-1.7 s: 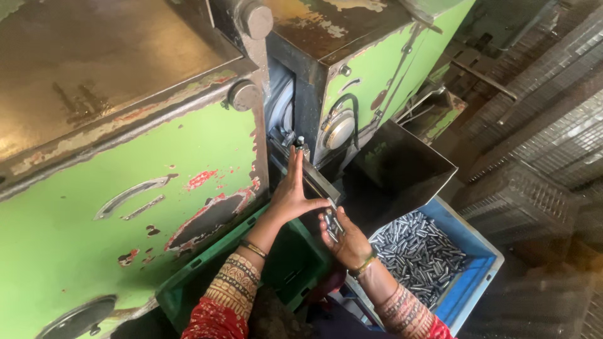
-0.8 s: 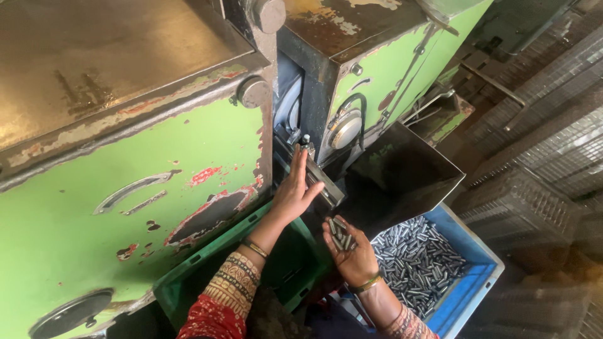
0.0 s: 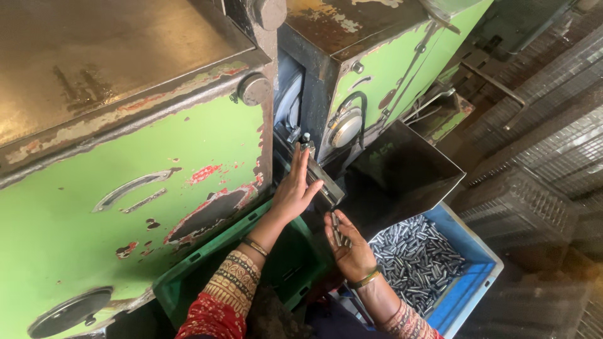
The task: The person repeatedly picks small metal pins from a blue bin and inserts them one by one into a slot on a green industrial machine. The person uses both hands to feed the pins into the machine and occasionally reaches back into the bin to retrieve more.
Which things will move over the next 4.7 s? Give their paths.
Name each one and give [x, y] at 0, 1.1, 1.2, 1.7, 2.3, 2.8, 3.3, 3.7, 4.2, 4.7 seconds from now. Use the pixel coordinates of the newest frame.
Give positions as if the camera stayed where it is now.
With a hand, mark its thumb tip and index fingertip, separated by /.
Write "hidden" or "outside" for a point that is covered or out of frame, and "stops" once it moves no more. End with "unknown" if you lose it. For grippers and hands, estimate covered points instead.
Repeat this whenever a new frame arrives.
handful of small metal pins: [338, 233] [337, 242] [339, 243] [335, 238] [338, 219] [335, 220] [332, 230] [337, 239] [337, 226] [334, 241]
left hand: [323, 182]/[304, 147] [327, 188]/[305, 146] [326, 186]/[305, 147] [321, 182]/[304, 149] [330, 203]/[304, 147] [332, 211]/[307, 146] [330, 195]/[308, 146] [324, 185]/[308, 149] [332, 207]/[306, 147] [329, 190]/[308, 148]
right hand: [343, 226]/[336, 213] [341, 225]/[333, 215] [346, 222]/[334, 218] [342, 226]/[333, 218] [347, 214]/[339, 208] [340, 204]/[341, 204] [342, 216]/[335, 212] [343, 227]/[332, 217] [343, 211]/[337, 206] [340, 230]/[329, 219]

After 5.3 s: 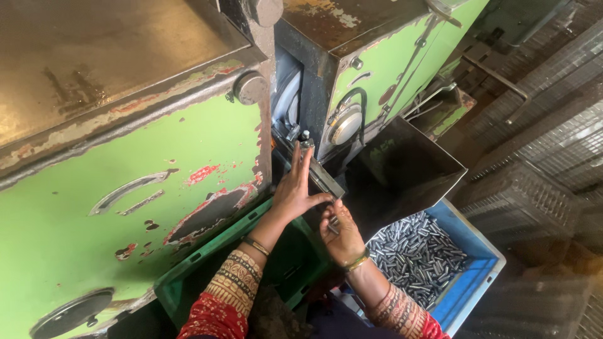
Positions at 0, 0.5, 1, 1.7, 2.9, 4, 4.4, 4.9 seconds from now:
handful of small metal pins: [334, 223] [340, 232] [333, 225] [337, 217] [330, 204] hidden hidden hidden
left hand: [332, 198]/[307, 146] [326, 184]/[308, 147] [332, 195]/[304, 145] [330, 190]/[307, 145] [330, 207]/[303, 146] [297, 191]/[280, 150] [288, 188]/[275, 153] [283, 179]/[274, 153]
right hand: [342, 203]/[337, 204] [345, 224]/[334, 214] [340, 210]/[337, 209] [345, 211]/[340, 206] [332, 203]/[333, 205] [385, 221]/[410, 193] [381, 222]/[407, 199] [389, 226]/[399, 212]

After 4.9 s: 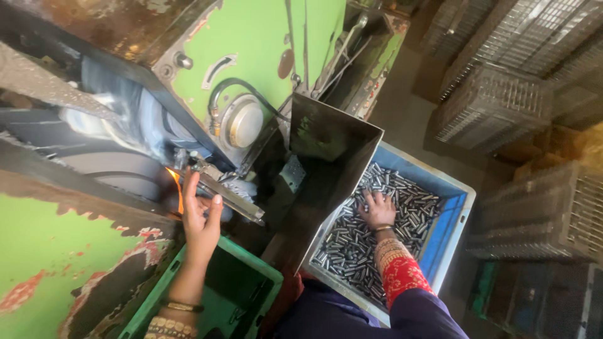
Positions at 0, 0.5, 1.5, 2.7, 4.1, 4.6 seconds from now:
handful of small metal pins: hidden [385, 199] [371, 232] [291, 222] [304, 222] [299, 228]
left hand: [218, 198]/[196, 174] [223, 192]/[203, 169] [245, 180]/[214, 152] [274, 197]/[223, 152] [270, 191]/[227, 152] [261, 182]/[230, 154]
right hand: [354, 196]/[359, 179] [376, 184]/[373, 191] [378, 203]/[364, 204] [293, 200]/[283, 214] [307, 199]/[300, 200] [296, 211]/[292, 197]

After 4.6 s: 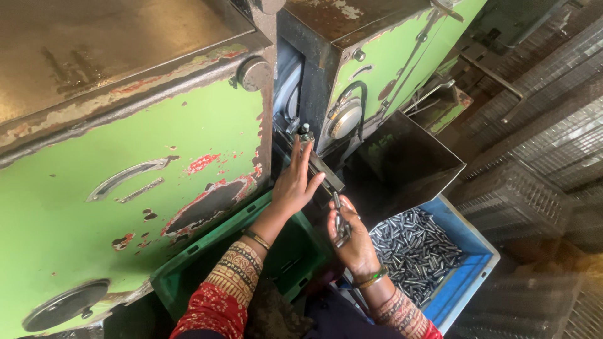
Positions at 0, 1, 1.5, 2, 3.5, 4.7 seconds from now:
left hand: [324, 174]/[307, 140] [329, 182]/[309, 138] [332, 188]/[309, 141] [327, 179]/[309, 142] stops
right hand: [344, 210]/[341, 197] [342, 204]/[341, 198] [357, 215]/[338, 203] [350, 210]/[341, 207] [350, 207]/[355, 204] [348, 201]/[355, 203]

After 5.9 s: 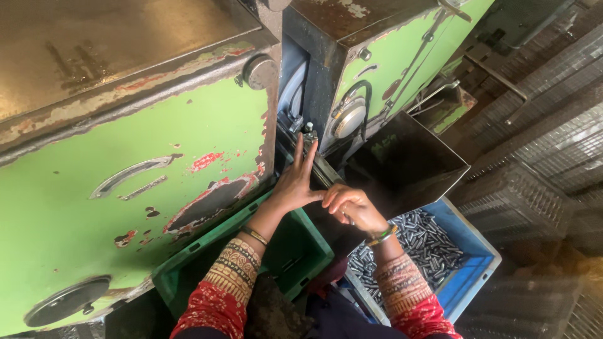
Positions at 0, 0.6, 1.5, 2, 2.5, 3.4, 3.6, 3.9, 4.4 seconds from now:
handful of small metal pins: [349, 217] [356, 218] [340, 230] [342, 222] [341, 222] [333, 220] [333, 227] [339, 233] [334, 215]
left hand: [330, 201]/[313, 139] [332, 187]/[314, 139] [325, 175]/[313, 141] [334, 192]/[312, 138] [335, 194]/[312, 140] [335, 194]/[312, 138] [332, 186]/[311, 140] [327, 178]/[311, 141] [332, 197]/[310, 140]
right hand: [335, 205]/[333, 210] [365, 204]/[361, 202] [339, 223]/[333, 203] [345, 205]/[342, 197] [344, 207]/[343, 201] [345, 207]/[338, 207] [344, 221]/[333, 212] [347, 217]/[336, 213] [340, 202]/[335, 195]

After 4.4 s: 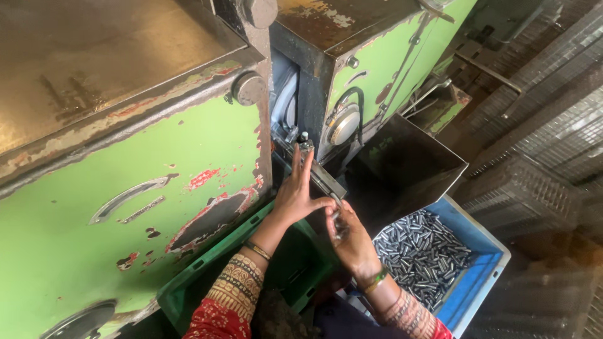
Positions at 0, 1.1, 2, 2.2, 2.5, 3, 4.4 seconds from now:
left hand: [334, 204]/[308, 148] [333, 198]/[307, 147] [332, 198]/[307, 148] [332, 196]/[308, 148] [328, 187]/[310, 150] [331, 207]/[304, 149] [293, 192]/[275, 153]
right hand: [343, 209]/[338, 201] [340, 205]/[339, 204] [340, 205]/[337, 203] [340, 210]/[334, 209] [343, 222]/[334, 212] [335, 209]/[335, 207] [376, 227]/[405, 196]

